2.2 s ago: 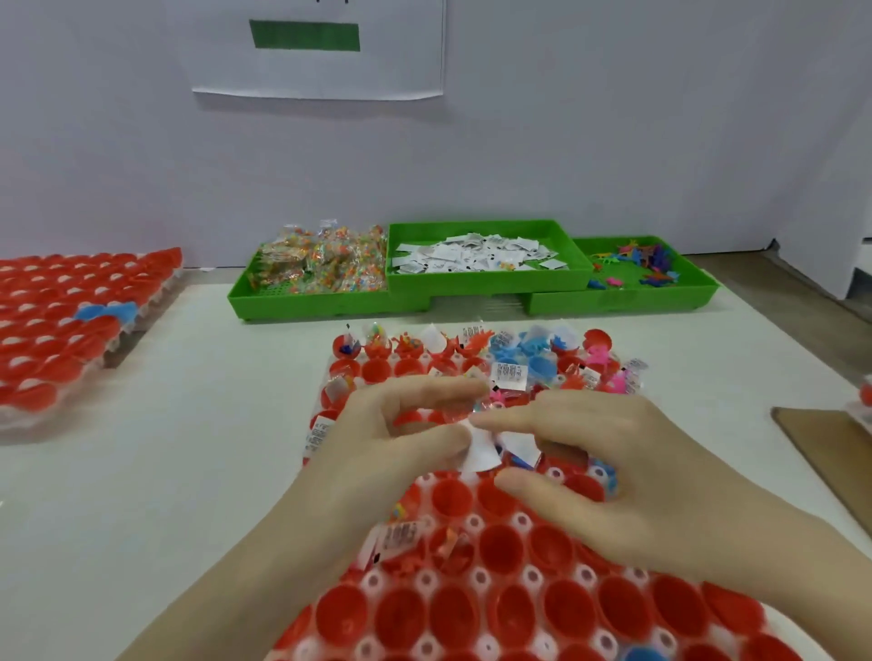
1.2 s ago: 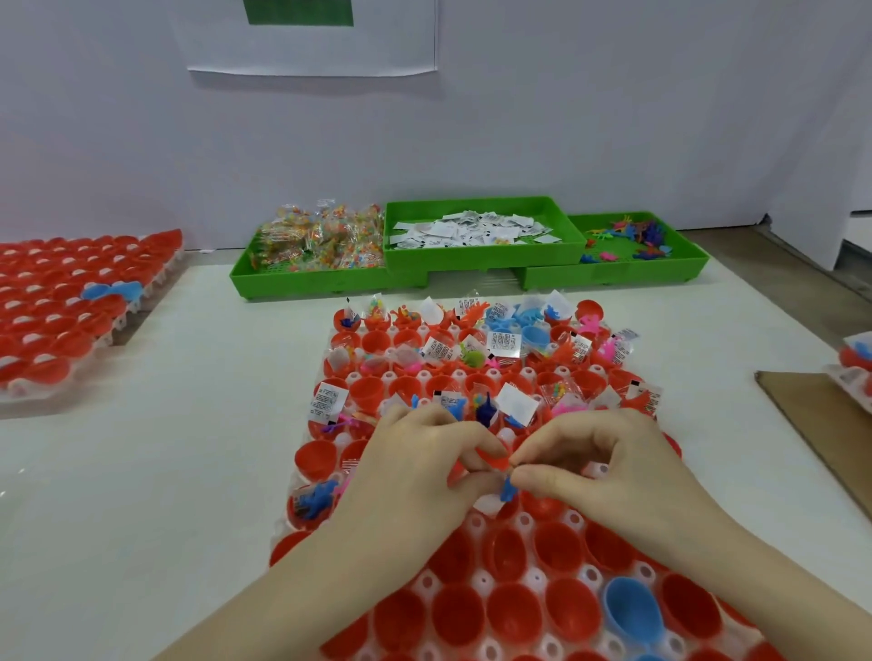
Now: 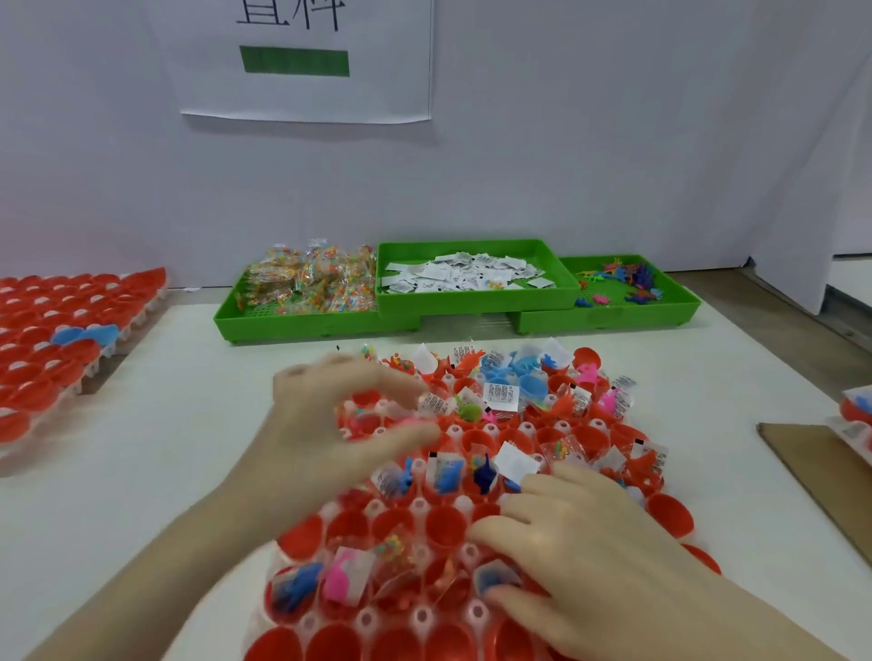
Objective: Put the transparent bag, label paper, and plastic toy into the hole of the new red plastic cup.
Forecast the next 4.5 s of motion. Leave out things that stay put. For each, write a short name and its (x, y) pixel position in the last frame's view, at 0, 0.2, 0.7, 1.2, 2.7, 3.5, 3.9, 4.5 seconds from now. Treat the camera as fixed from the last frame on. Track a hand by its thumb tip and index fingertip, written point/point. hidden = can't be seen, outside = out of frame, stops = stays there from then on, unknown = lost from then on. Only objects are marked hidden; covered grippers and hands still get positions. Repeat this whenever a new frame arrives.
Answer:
white paper label: (493, 574) (497, 600) hidden hidden hidden hidden hidden hidden
blue plastic toy: (490, 583) (503, 615) hidden hidden hidden hidden hidden hidden
clear bag of colorful beads: hidden hidden hidden (294, 299) (279, 280) (355, 313) (355, 285) (368, 294)

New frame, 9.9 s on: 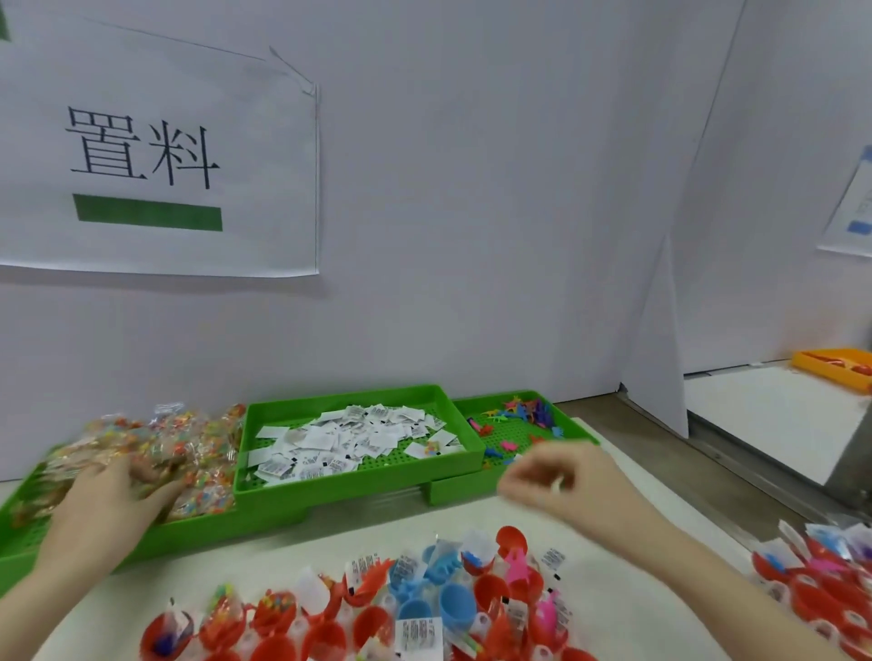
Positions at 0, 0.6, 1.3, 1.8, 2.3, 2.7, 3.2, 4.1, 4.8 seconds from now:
white paper label: hidden hidden hidden hidden hidden hidden hidden (391, 384) outside
clear bag of colorful beads: hidden hidden hidden hidden hidden hidden (159, 490) (154, 489) outside

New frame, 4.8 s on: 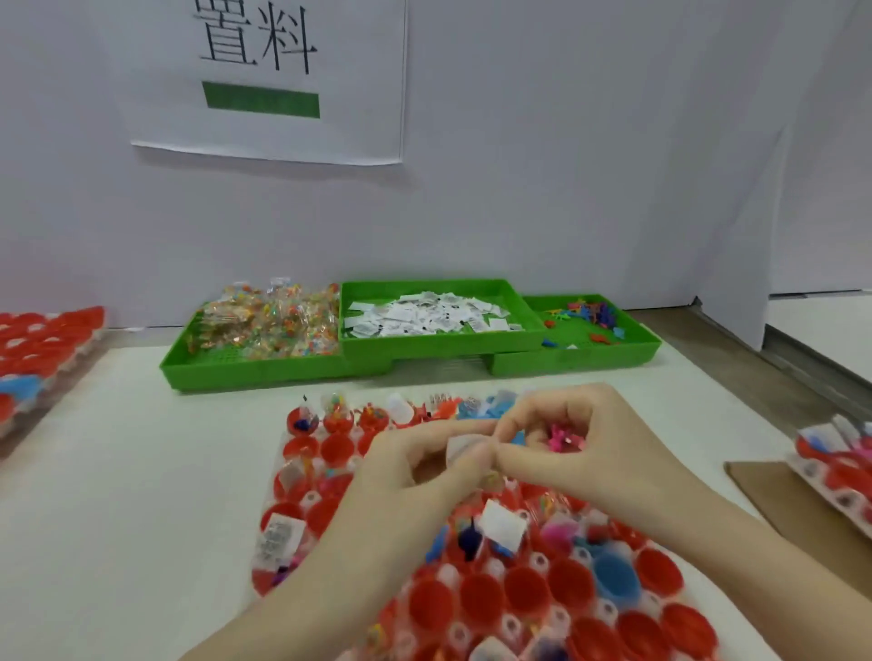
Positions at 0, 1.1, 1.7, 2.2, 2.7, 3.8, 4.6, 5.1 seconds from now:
pink plastic toy: (563, 439) (614, 569) hidden hidden hidden hidden hidden hidden
white paper label: (466, 450) (594, 563) hidden hidden hidden hidden hidden hidden
left hand: (510, 446)/(527, 433) (640, 591)/(619, 472) (331, 342)/(338, 330) (292, 327)/(285, 327) (311, 327)/(271, 323) (297, 334)/(273, 324) (296, 333)/(290, 333) (296, 332)/(286, 326)
right hand: (474, 452)/(494, 467) (598, 568)/(606, 564) (566, 654)/(567, 638) unknown

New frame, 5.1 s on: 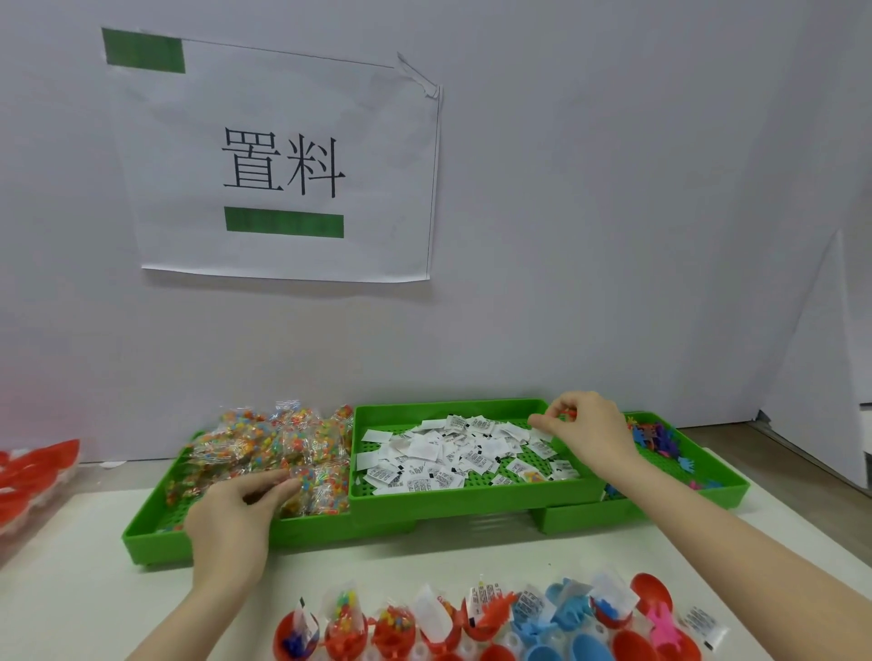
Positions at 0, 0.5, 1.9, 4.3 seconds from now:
red plastic toy: (564, 413) (619, 384) hidden hidden
white paper label: (541, 432) (574, 390) outside hidden
clear bag of colorful beads: (289, 485) (262, 440) outside hidden
left hand: (299, 477)/(287, 468) (270, 422)/(256, 419) outside (286, 481)/(273, 485)
right hand: (524, 409)/(545, 425) (589, 350)/(588, 385) unknown

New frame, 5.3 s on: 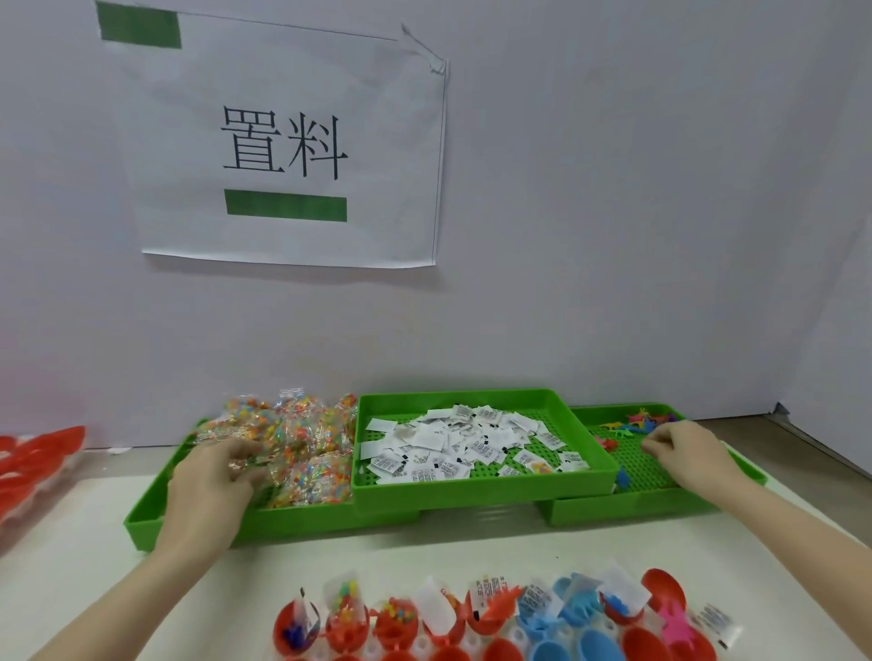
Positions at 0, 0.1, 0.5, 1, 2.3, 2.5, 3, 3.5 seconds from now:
clear bag of colorful beads: (253, 463) (254, 464) (257, 455) (224, 486) outside outside hidden hidden
white paper label: hidden hidden hidden (512, 428) outside outside outside outside
left hand: (260, 469)/(257, 446) (252, 464)/(257, 448) (250, 450)/(262, 438) (222, 463)/(228, 454) outside outside outside outside
right hand: (637, 442)/(644, 453) (642, 428)/(650, 445) (492, 415)/(504, 425) (497, 414)/(517, 434) outside outside outside outside

